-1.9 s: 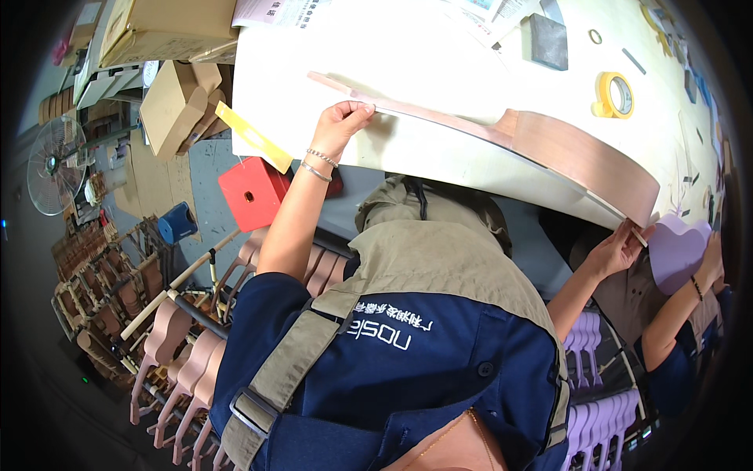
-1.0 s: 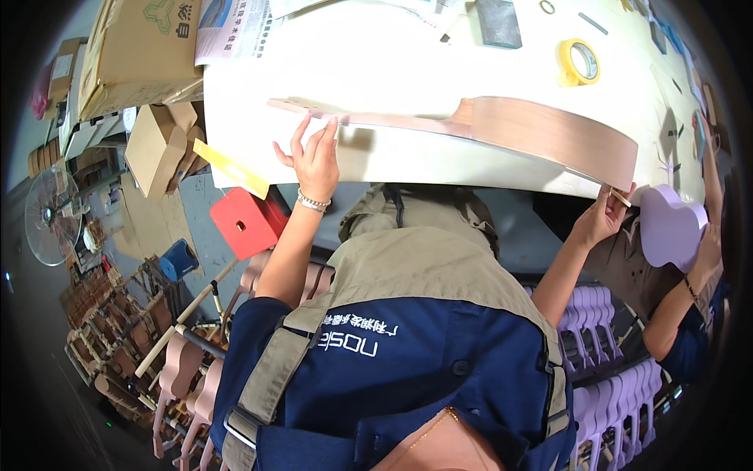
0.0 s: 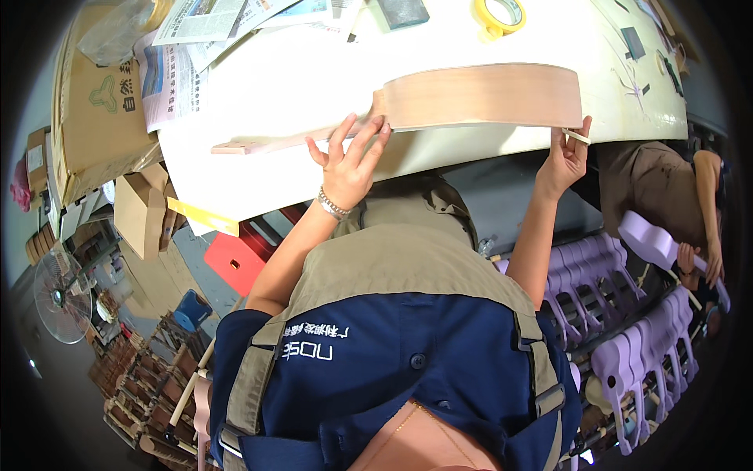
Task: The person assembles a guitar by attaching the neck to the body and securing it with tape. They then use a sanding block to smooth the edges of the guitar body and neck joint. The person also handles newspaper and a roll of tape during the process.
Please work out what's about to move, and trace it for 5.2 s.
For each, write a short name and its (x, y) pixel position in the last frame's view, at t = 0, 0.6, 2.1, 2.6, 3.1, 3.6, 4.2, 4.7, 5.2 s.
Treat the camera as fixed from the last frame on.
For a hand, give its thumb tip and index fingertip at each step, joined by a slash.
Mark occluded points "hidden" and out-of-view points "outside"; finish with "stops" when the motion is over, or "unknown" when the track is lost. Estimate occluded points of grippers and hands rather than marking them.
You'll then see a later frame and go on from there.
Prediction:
unfinished wooden guitar: (433, 99) (427, 94) (150, 23) (126, 80) (127, 76) (133, 91) (123, 91) (132, 93) (134, 81)
thin white tape roll: (576, 137) (556, 128) (605, 51) (565, 46) (577, 61) (586, 72) (713, 173) hidden (698, 129)
left hand: (364, 146)/(385, 128) (380, 138)/(395, 135) unknown
right hand: (556, 126)/(585, 117) (533, 119)/(556, 110) (459, 90)/outside (392, 107)/(338, 27) (397, 117)/(356, 142) (401, 116)/(353, 104) unknown

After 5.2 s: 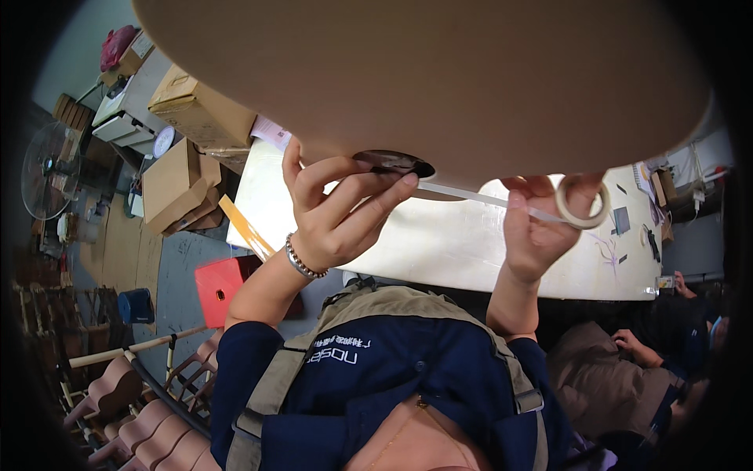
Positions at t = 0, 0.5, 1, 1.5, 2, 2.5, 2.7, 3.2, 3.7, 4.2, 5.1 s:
unfinished wooden guitar: (412, 112) (338, 99) (350, 185) (360, 205) stops
thin white tape roll: (582, 201) (376, 182) (421, 221) (437, 236) (446, 241) (459, 246) (521, 260) (520, 256) (518, 255) (516, 256) (511, 250)
left hand: (389, 190)/(404, 181) (344, 168)/(352, 148) (357, 231)/(347, 216) (361, 241)/(358, 229) (356, 240)/(356, 228) (350, 231)/(358, 229) (348, 232)/(355, 230) (349, 239)/(357, 231) (369, 250)/(389, 228) (392, 256)/(415, 233) (469, 244)/(468, 239)
right hand: (509, 200)/(600, 148) (337, 202)/(365, 164) (414, 242)/(419, 197) (398, 248)/(436, 207) (427, 236)/(444, 216) (442, 243)/(465, 223) (509, 251)/(525, 243) (506, 249)/(525, 239) (505, 247)/(524, 238) (502, 248)/(522, 239) (498, 242)/(519, 234)

